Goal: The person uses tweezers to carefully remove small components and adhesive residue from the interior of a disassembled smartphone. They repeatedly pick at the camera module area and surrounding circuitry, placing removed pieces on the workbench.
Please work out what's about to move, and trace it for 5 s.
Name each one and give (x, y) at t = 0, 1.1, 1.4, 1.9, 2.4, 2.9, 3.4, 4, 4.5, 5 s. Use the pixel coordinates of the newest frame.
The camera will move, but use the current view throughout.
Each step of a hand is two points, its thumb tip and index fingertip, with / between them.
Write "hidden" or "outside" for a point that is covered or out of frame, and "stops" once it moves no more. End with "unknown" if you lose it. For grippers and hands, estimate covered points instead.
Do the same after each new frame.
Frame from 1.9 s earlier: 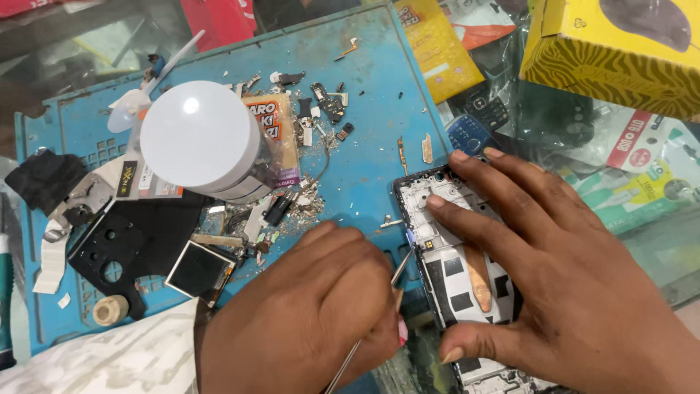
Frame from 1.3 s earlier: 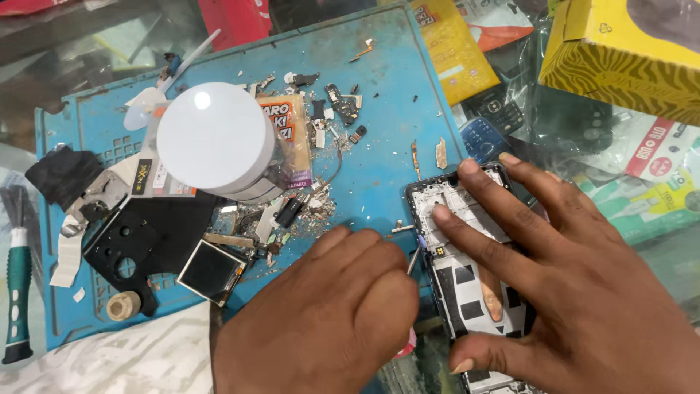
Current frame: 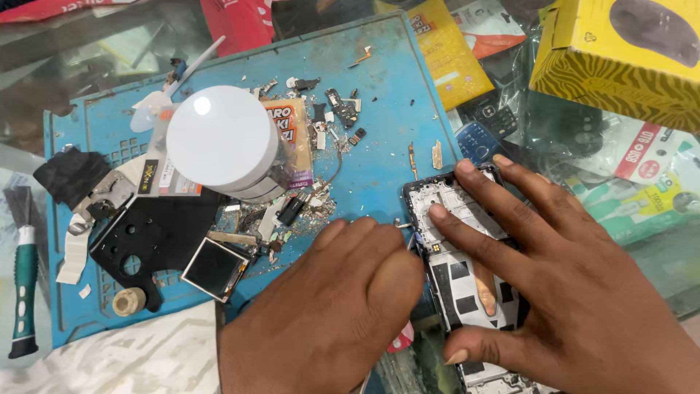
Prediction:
metal tweezers: (383, 334) (384, 329) (363, 329) (368, 340) (373, 353) (356, 327) (358, 324) (345, 348) (327, 354) (325, 289)
left hand: (400, 327)/(395, 298) (395, 320)/(389, 300) (402, 285)/(390, 267) (403, 311)/(389, 288) (404, 312)/(409, 273) (399, 294)/(386, 274) (403, 287)/(415, 260) (419, 329)/(411, 304) (399, 319)/(377, 314) (388, 261)/(365, 214)
right hand: (446, 356)/(441, 211) (443, 358)/(438, 213) (443, 361)/(438, 216) (443, 357)/(439, 209) (444, 358)/(438, 215) (444, 356)/(438, 211) (453, 354)/(442, 207) (436, 294)/(440, 241) (434, 295)/(434, 262) (422, 275)/(404, 209)

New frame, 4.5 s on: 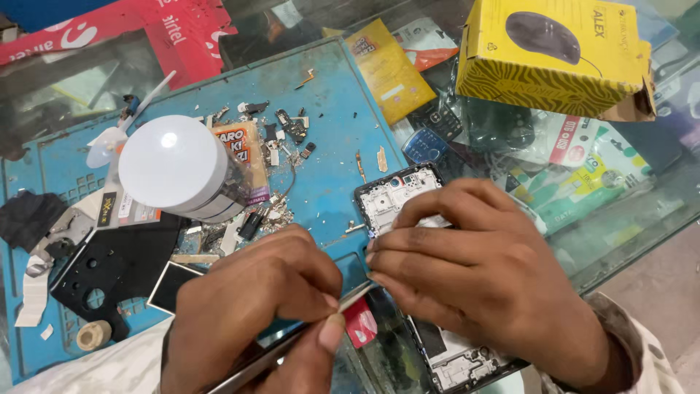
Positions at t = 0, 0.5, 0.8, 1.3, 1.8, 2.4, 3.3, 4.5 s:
metal tweezers: (279, 350) (275, 294) (300, 323) (300, 323) (299, 320) (329, 326) (289, 324) (316, 320)
left hand: (344, 315)/(321, 311) (332, 265)/(306, 226) (363, 291)/(342, 283) (351, 291)/(333, 280) (357, 294)/(335, 279) (355, 304)/(343, 289) (349, 292)/(333, 275) (357, 291)/(335, 276)
right hand: (382, 293)/(377, 263) (372, 277)/(347, 219) (400, 304)/(400, 208) (398, 330)/(390, 207) (394, 327)/(390, 203) (397, 337)/(393, 199) (411, 327)/(396, 219) (404, 330)/(384, 226)

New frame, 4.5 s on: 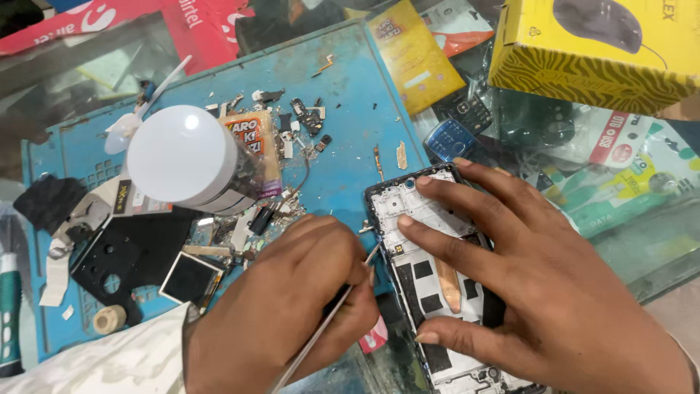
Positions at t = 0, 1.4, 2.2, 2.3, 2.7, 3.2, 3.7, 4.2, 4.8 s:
metal tweezers: (325, 323) (309, 343) (249, 349) (289, 365) (291, 370) (293, 348) (301, 352) (299, 339) (301, 334)
left hand: (371, 293)/(348, 278) (350, 307)/(329, 296) (364, 294)/(335, 291) (372, 335)/(338, 325) (376, 342)/(347, 336) (349, 307)/(340, 293) (363, 321)/(360, 302) (360, 309)/(335, 291) (363, 314)/(336, 295)
right hand: (419, 339)/(403, 226) (419, 343)/(400, 227) (424, 345)/(404, 239) (423, 339)/(409, 248) (441, 277)/(435, 254) (483, 215)/(500, 146) (418, 373)/(412, 216) (415, 367)/(409, 220) (418, 366)/(403, 219)

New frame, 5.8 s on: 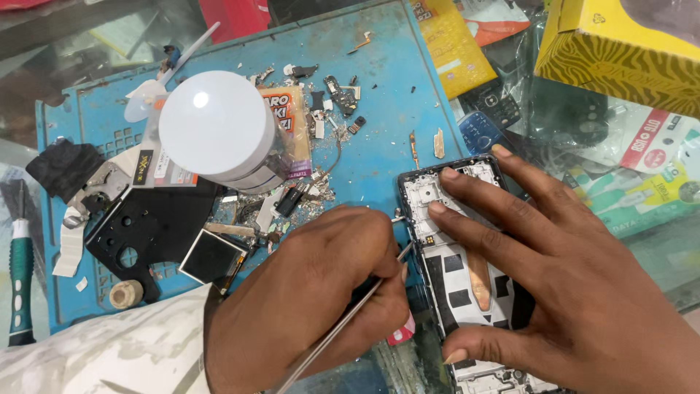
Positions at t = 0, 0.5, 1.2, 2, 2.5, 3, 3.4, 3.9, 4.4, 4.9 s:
metal tweezers: (345, 321) (354, 317) (346, 310) (361, 312) (358, 337) (345, 317) (339, 318) (329, 338) (332, 323) (335, 322)
left hand: (398, 307)/(373, 281) (412, 295)/(386, 276) (396, 273)/(369, 258) (393, 295)/(373, 280) (402, 283)/(378, 284) (402, 277)/(377, 265) (398, 275)/(378, 258) (396, 305)/(380, 290) (395, 283)/(381, 264) (396, 287)/(381, 266)
right hand: (443, 360)/(435, 208) (442, 359)/(435, 207) (445, 358)/(438, 208) (444, 359)/(436, 209) (444, 357)/(436, 211) (448, 361)/(436, 209) (454, 359)/(438, 212) (471, 368)/(444, 217) unknown

